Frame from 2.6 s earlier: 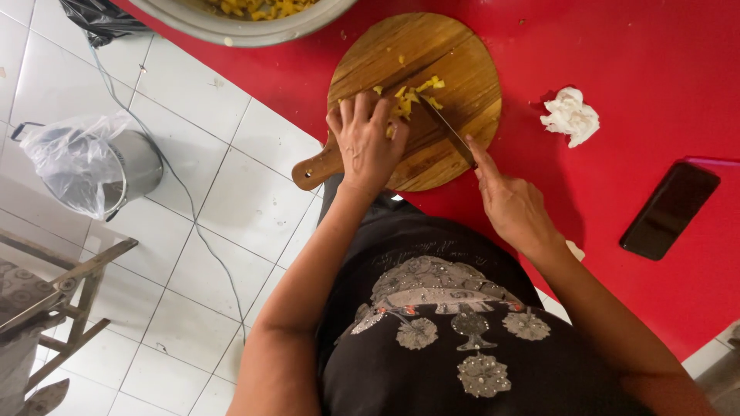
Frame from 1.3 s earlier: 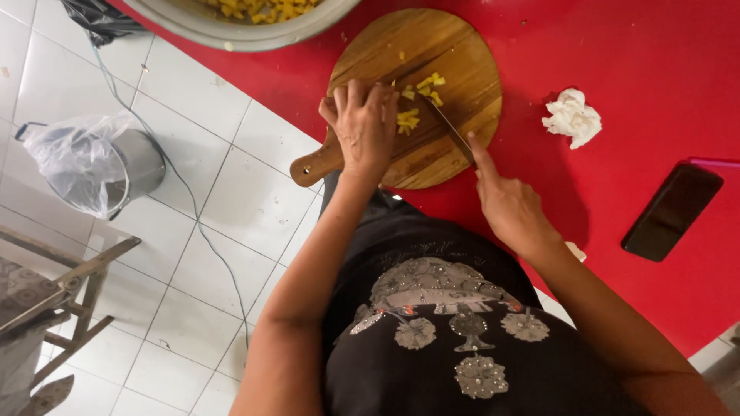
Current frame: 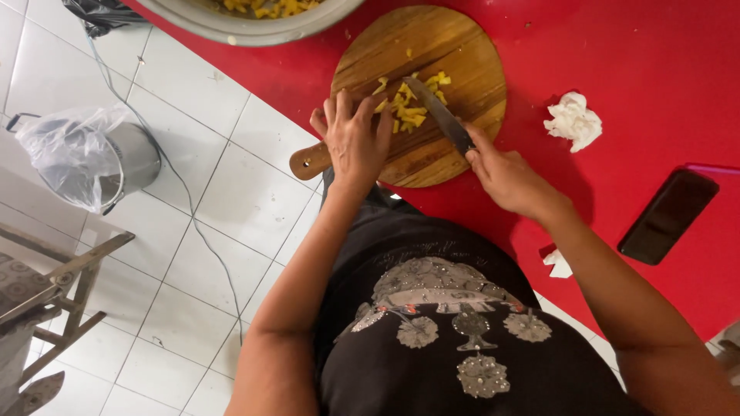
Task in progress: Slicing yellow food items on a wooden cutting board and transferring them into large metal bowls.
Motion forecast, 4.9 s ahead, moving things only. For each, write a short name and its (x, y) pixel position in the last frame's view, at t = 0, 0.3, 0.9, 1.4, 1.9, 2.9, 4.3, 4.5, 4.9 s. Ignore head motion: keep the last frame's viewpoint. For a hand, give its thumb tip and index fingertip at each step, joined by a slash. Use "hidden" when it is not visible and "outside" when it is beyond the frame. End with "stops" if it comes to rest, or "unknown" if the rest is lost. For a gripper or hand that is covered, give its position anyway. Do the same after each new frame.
round wooden cutting board: (417, 97) (417, 97) (417, 97) (417, 97) (417, 97) (417, 97) (410, 91) (419, 98) (382, 129)
kitchen knife: (444, 118) (433, 113) (381, 108) (392, 127) (396, 127) (399, 153) (362, 145) (387, 128) (348, 177)
bunch of diced yellow food pieces: (409, 104) (408, 103) (400, 93) (400, 97) (403, 97) (399, 101) (401, 97) (408, 103) (370, 136)
left hand: (388, 110)/(378, 103) (376, 124)/(366, 117) (386, 124)/(373, 120) (367, 125)/(356, 121) (365, 123)/(358, 122) (357, 140)/(350, 141) (320, 171)/(310, 141) (346, 181)/(330, 161) (315, 244)/(295, 238)
right hand: (473, 155)/(459, 125) (474, 163)/(455, 128) (426, 151)/(404, 113) (445, 168)/(421, 133) (441, 164)/(421, 131) (441, 190)/(421, 156) (417, 181)/(391, 149) (433, 172)/(409, 136) (434, 202)/(383, 168)

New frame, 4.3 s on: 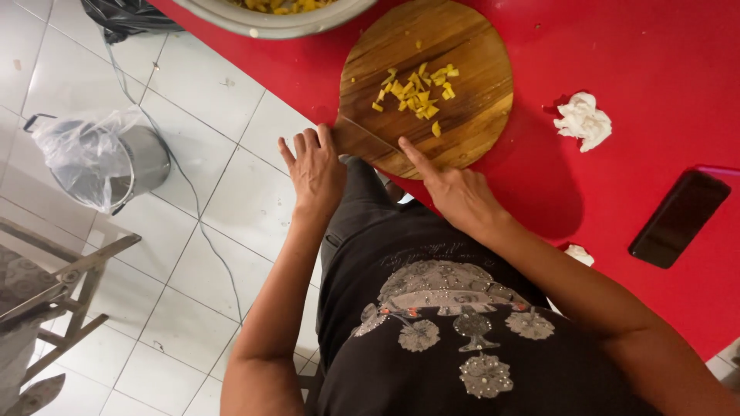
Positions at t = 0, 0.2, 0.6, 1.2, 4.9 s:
round wooden cutting board: (424, 89) (432, 96) (395, 122) (195, 59) (467, 110)
kitchen knife: (377, 139) (403, 123) (367, 164) outside (460, 58)
bunch of diced yellow food pieces: (417, 91) (424, 98) (388, 125) outside hidden
left hand: (333, 168)/(324, 138) (358, 179)/(344, 158) (329, 235)/(310, 229) (209, 193)/(182, 195) unknown
right hand: (431, 175)/(406, 143) (448, 166)/(424, 130) (452, 189)/(402, 155) outside (473, 111)/(479, 56)

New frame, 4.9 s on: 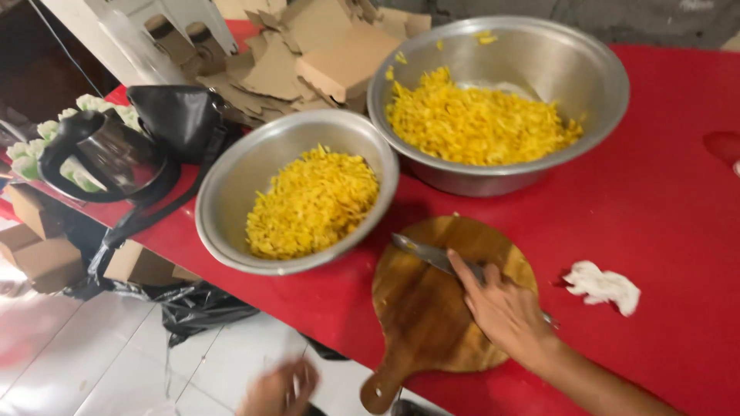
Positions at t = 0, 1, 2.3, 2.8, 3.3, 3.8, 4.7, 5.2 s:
kitchen knife: (439, 259) (461, 267) (471, 254) (481, 262) (477, 276) (484, 276) (478, 287) (503, 278)
handful of yellow food strips: hidden hidden (440, 279) (448, 265) (446, 259) (442, 278) (441, 273) (447, 274)
right hand: (470, 298)/(452, 253) (476, 291)/(471, 254) (501, 282)/(502, 269) (522, 307)/(504, 265) (526, 323)/(497, 271) (531, 330)/(505, 279) (523, 331)/(503, 285) (541, 327)/(529, 280)

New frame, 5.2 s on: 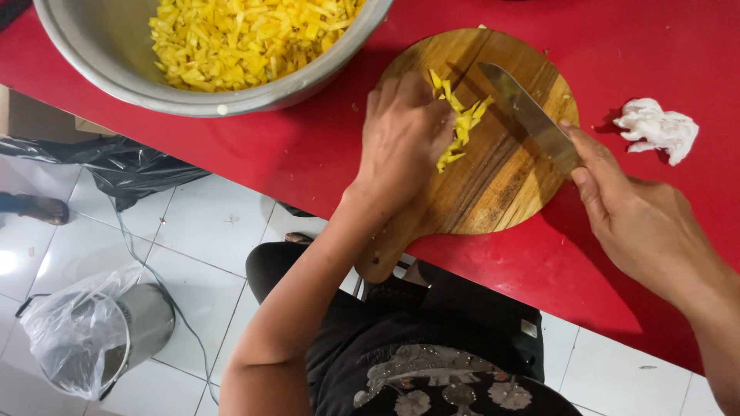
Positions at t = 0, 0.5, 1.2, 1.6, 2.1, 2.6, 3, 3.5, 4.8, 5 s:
kitchen knife: (536, 122) (486, 137) (523, 124) (461, 172) (507, 135) (507, 134) (503, 141) (468, 176) (430, 173) (439, 176)
handful of yellow food strips: (460, 121) (446, 124) (453, 108) (443, 119) (441, 124) (439, 93) (457, 112) (439, 123) stops
left hand: (453, 119)/(440, 121) (440, 157)/(426, 140) (452, 148)/(455, 141) (434, 191)/(418, 197) (450, 171)/(441, 165) (470, 137)/(465, 125) (458, 147)/(447, 134) (422, 200)/(416, 203) (412, 200)/(393, 195) (414, 202)/(389, 190)
right hand: (580, 182)/(572, 123) (534, 187)/(519, 132) (560, 180)/(551, 127) (515, 215)/(495, 167) (542, 184)/(530, 141) (546, 191)/(539, 149) (542, 196)/(533, 150) (518, 223)/(496, 173) (521, 220)/(458, 171) (505, 228)/(473, 174)

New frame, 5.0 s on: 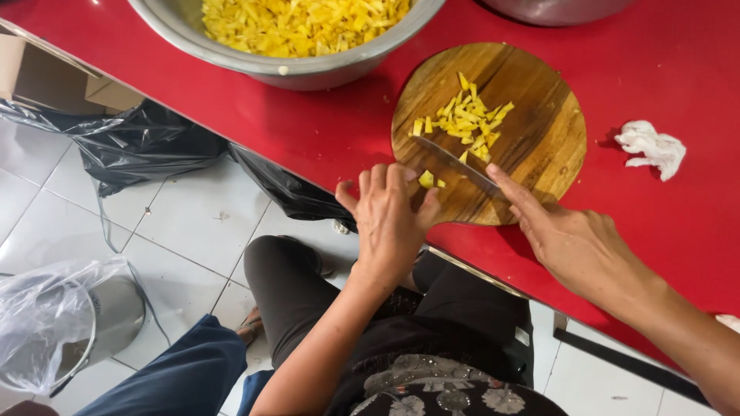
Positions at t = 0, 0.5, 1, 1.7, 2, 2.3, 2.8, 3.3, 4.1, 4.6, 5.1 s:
kitchen knife: (462, 169) (443, 179) (464, 181) (501, 165) (494, 198) (505, 165) (480, 193) (485, 192) (510, 169) (488, 178) (479, 184)
left hand: (437, 192)/(413, 179) (426, 183)/(407, 174) (431, 172)/(413, 163) (438, 155)/(423, 146) (436, 137)/(416, 120) (450, 169)/(434, 168) (447, 173)/(438, 174) (445, 170)/(433, 177) (442, 109)/(445, 107) (443, 172)/(433, 168) (444, 170)/(435, 170)
right hand: (521, 222)/(495, 168) (515, 228)/(466, 174) (512, 223)/(484, 173) (563, 215)/(527, 160) (559, 244)/(531, 201) (556, 218)/(537, 165) (542, 252)/(519, 198) (554, 247)/(514, 192) (567, 217)/(549, 183) (544, 233)/(524, 188) (544, 236)/(508, 196)

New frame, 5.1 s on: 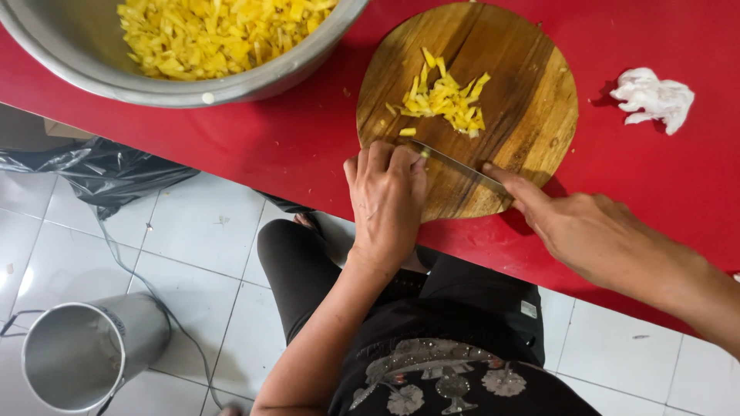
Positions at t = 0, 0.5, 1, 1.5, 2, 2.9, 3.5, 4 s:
round wooden cutting board: (466, 113) (466, 113) (465, 121) (489, 134) (223, 55) (60, 31) (321, 197) (431, 167)
kitchen knife: (465, 169) (492, 181) (452, 150) (471, 162) (224, 18) outside outside (451, 101)
handful of yellow food strips: (444, 98) (444, 98) (444, 98) (476, 106) outside hidden hidden hidden
left hand: (423, 163)/(413, 165) (398, 180)/(399, 142) (377, 217)/(402, 268) (448, 264)/(439, 277) (221, 345)/(256, 329) (83, 263)/(100, 292) (295, 235)/(297, 226) (349, 270)/(351, 280)
right hand: (540, 218)/(498, 177) (542, 223)/(531, 203) (550, 184)/(488, 147) (618, 200)/(520, 159) (423, 47)/outside outside outside (501, 148)/(491, 106)

